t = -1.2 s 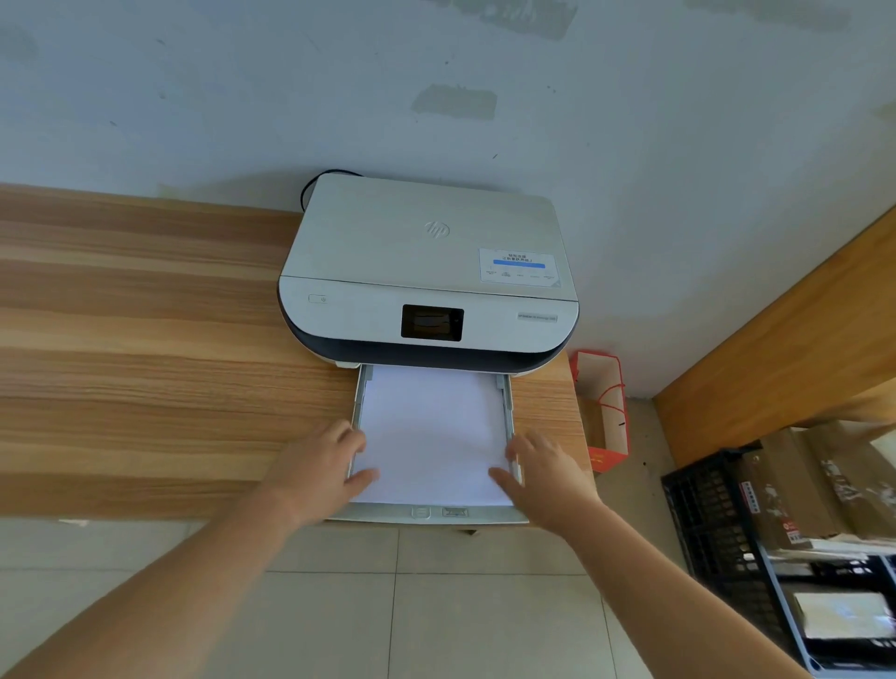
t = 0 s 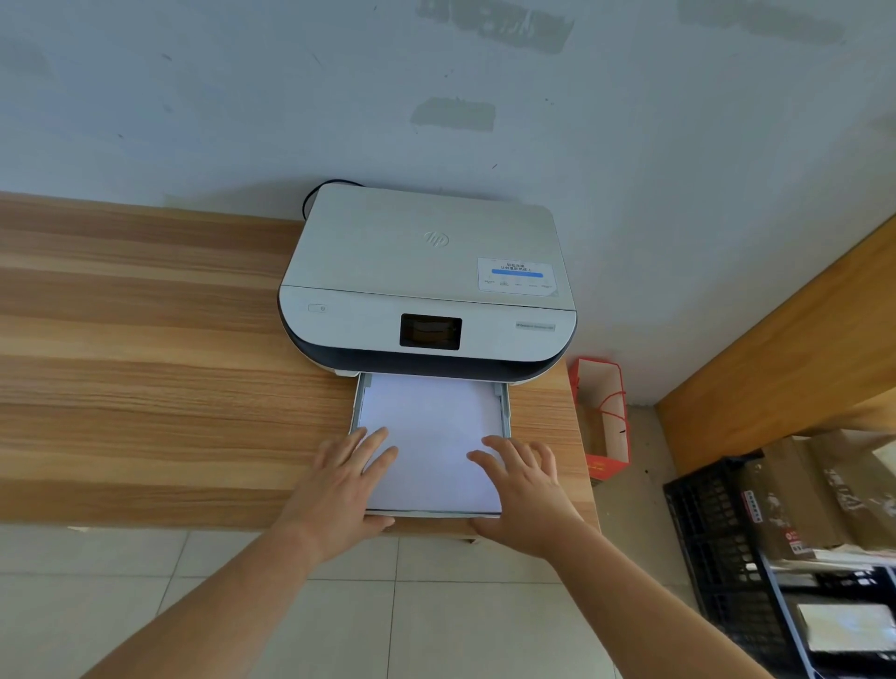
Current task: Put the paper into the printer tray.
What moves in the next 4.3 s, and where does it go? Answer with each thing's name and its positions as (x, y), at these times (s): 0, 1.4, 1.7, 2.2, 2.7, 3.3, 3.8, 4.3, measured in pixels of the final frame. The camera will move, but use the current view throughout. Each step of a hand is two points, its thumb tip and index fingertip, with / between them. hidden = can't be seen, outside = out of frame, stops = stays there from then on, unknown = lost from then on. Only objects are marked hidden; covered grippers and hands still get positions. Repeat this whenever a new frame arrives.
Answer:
printer paper tray with white paper: (430, 447) (428, 414) (428, 404) (428, 396) (430, 390) (431, 387) (430, 381) (431, 379)
left hand: (388, 530)/(384, 459) (398, 444)/(392, 365) (393, 429)/(388, 356) (390, 413)/(396, 344) (385, 405)/(391, 344) (381, 399)/(389, 349) (364, 391)/(388, 346) (362, 391)/(385, 349)
right hand: (467, 513)/(468, 448) (463, 447)/(479, 366) (465, 428)/(480, 355) (468, 412)/(483, 343) (471, 403)/(484, 339) (474, 396)/(486, 341) (477, 390)/(486, 342) (477, 389)/(485, 346)

